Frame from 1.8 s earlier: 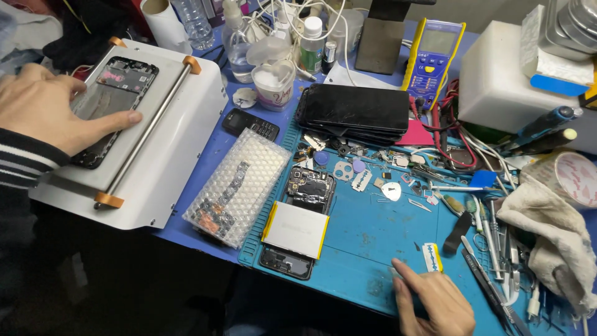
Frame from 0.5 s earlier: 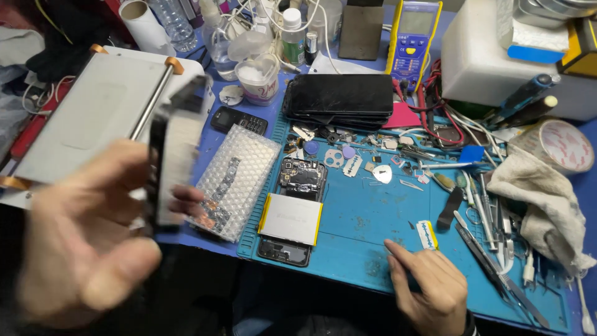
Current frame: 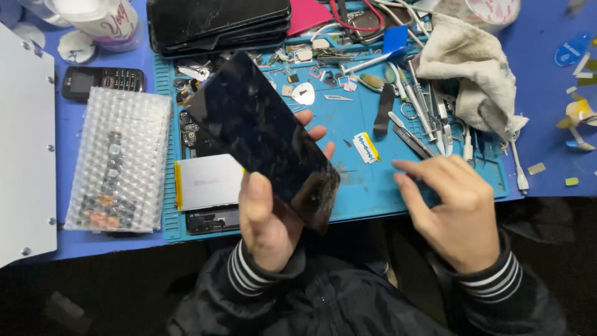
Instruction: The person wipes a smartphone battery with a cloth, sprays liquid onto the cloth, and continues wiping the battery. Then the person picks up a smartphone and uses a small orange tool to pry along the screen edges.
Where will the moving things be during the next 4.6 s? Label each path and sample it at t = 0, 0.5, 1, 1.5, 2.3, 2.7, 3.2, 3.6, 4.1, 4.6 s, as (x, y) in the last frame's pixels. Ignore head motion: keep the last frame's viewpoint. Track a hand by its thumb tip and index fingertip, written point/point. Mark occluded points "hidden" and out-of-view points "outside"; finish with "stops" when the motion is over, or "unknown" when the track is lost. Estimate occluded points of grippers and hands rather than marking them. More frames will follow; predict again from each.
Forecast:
black smartphone screen assembly: (263, 140) (302, 125) (281, 140) (264, 153) (281, 152) (286, 146) (289, 142) stops
razor blade with orange-yellow tape: (367, 147) (366, 131) (370, 134) (374, 137) (345, 105) (325, 96) (325, 96) (313, 98) (312, 96) (318, 98)
left hand: (263, 176)/(282, 114) (342, 147)/(323, 94) (208, 151)/(268, 61) (177, 156)/(254, 71) (200, 131)/(259, 73) (204, 140)/(271, 88) (211, 148)/(279, 94) (218, 140)/(281, 86) (219, 136)/(280, 84) (219, 138)/(286, 87)
right hand: (395, 182)/(394, 166) (368, 144)/(370, 117) (365, 152)/(375, 128) (374, 141)/(376, 128) (348, 120)/(349, 72) (328, 109)/(330, 94) (327, 106)/(337, 81) (314, 108)/(318, 93) stops

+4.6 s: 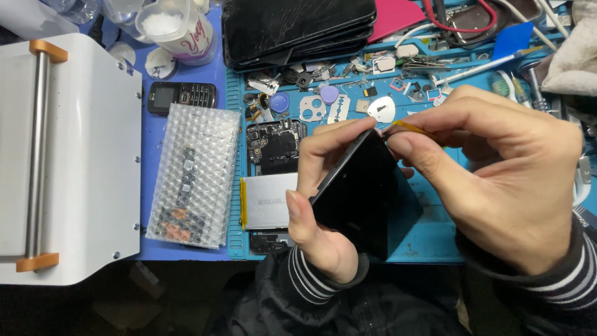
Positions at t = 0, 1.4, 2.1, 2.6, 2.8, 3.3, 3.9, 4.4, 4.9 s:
razor blade with orange-yellow tape: (403, 130) (416, 129) (436, 110) (409, 128) (411, 129) (413, 135) (408, 131) (414, 141) (415, 152)
left hand: (293, 193)/(368, 127) (304, 203)/(374, 141) (297, 207)/(369, 139) (304, 205)/(366, 141) (305, 203)/(367, 141) (307, 207)/(371, 144) (306, 209)/(369, 145) (307, 207)/(373, 144) (301, 193)/(363, 139)
right hand: (398, 144)/(404, 132) (397, 140)/(406, 134) (427, 127)/(433, 125) (394, 142)/(403, 139) (398, 141)/(406, 137) (398, 146)/(406, 140) (394, 144)/(404, 138) (401, 154)/(411, 148) (403, 162)/(413, 156)

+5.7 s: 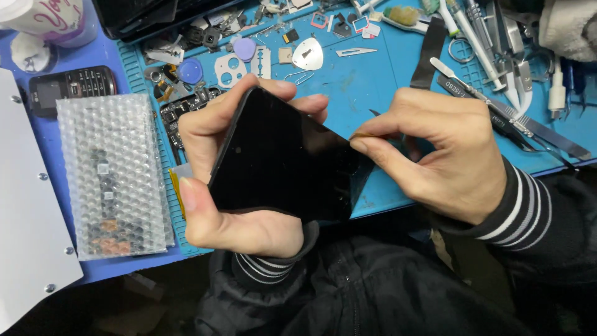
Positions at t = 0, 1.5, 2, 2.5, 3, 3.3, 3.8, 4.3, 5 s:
black smartphone screen assembly: (289, 161) (293, 163) (289, 161) (275, 168) (263, 180) (265, 183) (270, 176) (275, 174) (283, 163)
razor blade with orange-yellow tape: (364, 136) (380, 150) (363, 138) (327, 115) (297, 99) (277, 87) (283, 83) (336, 118) (374, 152)
left hand: (186, 183)/(240, 90) (196, 176)/(235, 90) (192, 174)/(232, 92) (188, 182)/(234, 96) (194, 191)/(235, 106) (192, 196)/(235, 110) (187, 191)/(238, 103) (191, 188)/(242, 98) (190, 178)/(235, 90)
right hand: (361, 143)/(364, 141) (381, 154)/(383, 153) (364, 144)/(365, 143) (320, 126)/(332, 126) (287, 112)/(295, 103) (265, 102)/(269, 92) (279, 99)/(284, 94) (332, 133)/(337, 132) (375, 160)/(375, 157)

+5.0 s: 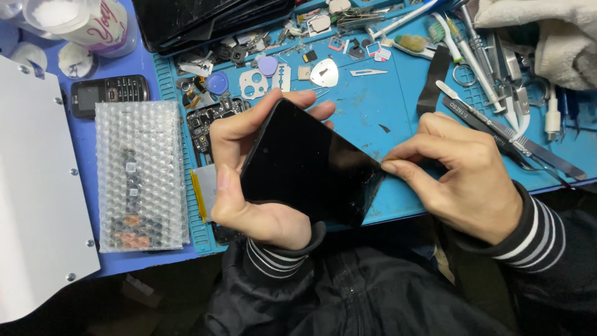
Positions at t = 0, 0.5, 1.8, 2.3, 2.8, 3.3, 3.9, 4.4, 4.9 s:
black smartphone screen assembly: (312, 162) (307, 164) (291, 178) (266, 201) (267, 198) (272, 189) (308, 164) (317, 162) (320, 164)
razor blade with orange-yellow tape: (388, 161) (384, 158) (305, 74) (308, 85) (322, 98) (358, 139) (382, 155) (381, 150) (385, 159)
left hand: (230, 171)/(273, 98) (231, 170)/(272, 101) (215, 177)/(268, 98) (192, 184)/(257, 101) (193, 182)/(250, 103) (194, 176)/(251, 98) (228, 167)/(268, 97) (228, 176)/(258, 102) (235, 182)/(269, 105)
right hand: (389, 170)/(389, 166) (385, 165)/(388, 164) (295, 94)/(299, 96) (307, 106)/(312, 107) (316, 116)/(324, 124) (357, 153)/(358, 154) (385, 165)/(386, 162) (382, 157)/(388, 145) (385, 165)/(388, 158)

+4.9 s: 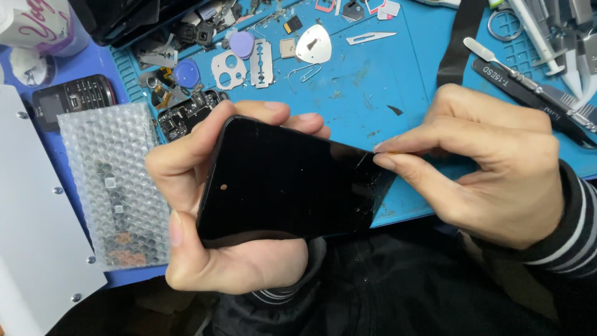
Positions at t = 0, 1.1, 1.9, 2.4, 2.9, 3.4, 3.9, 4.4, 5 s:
black smartphone screen assembly: (294, 183) (275, 191) (261, 196) (250, 201) (227, 250) (218, 262) (222, 263) (221, 248) (225, 261)
razor blade with orange-yellow tape: (386, 153) (377, 156) (341, 139) (314, 130) (271, 114) (268, 118) (296, 131) (315, 136) (276, 119)
left hand: (182, 222)/(219, 113) (180, 222)/(220, 124) (180, 221)/(221, 126) (166, 218)/(206, 124) (141, 243)/(172, 158) (124, 260)/(169, 150) (125, 258)/(168, 147) (128, 245)/(167, 148) (129, 252)/(180, 144)
right hand: (387, 159)/(390, 152) (378, 163)/(381, 159) (343, 151)/(349, 149) (316, 141)/(325, 145) (267, 140)/(271, 139) (263, 144)/(273, 145) (295, 151)/(313, 154) (313, 152)/(323, 157) (270, 144)/(263, 136)

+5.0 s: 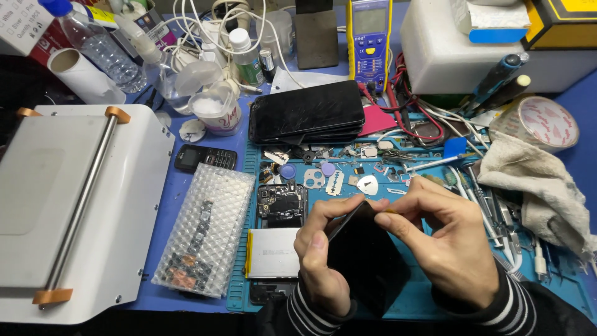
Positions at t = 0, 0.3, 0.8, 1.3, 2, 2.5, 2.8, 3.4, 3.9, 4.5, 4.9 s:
black smartphone screen assembly: (368, 259) (366, 258) (365, 251) (368, 251) (374, 248) (372, 247) (371, 248) (369, 248) (369, 248) (369, 250) (376, 250)
razor blade with orange-yellow tape: (389, 211) (385, 208) (379, 204) (378, 198) (387, 212) (404, 242) (397, 233) (392, 226) (390, 220) (383, 203) (391, 214)
right hand: (381, 222)/(377, 217) (378, 218)/(376, 218) (375, 213)/(372, 209) (371, 208)/(373, 205) (383, 220)/(386, 222) (403, 249)/(408, 252) (393, 239)/(402, 243) (384, 232)/(393, 236) (379, 225)/(385, 228) (368, 208)/(373, 209) (383, 222)/(391, 226)

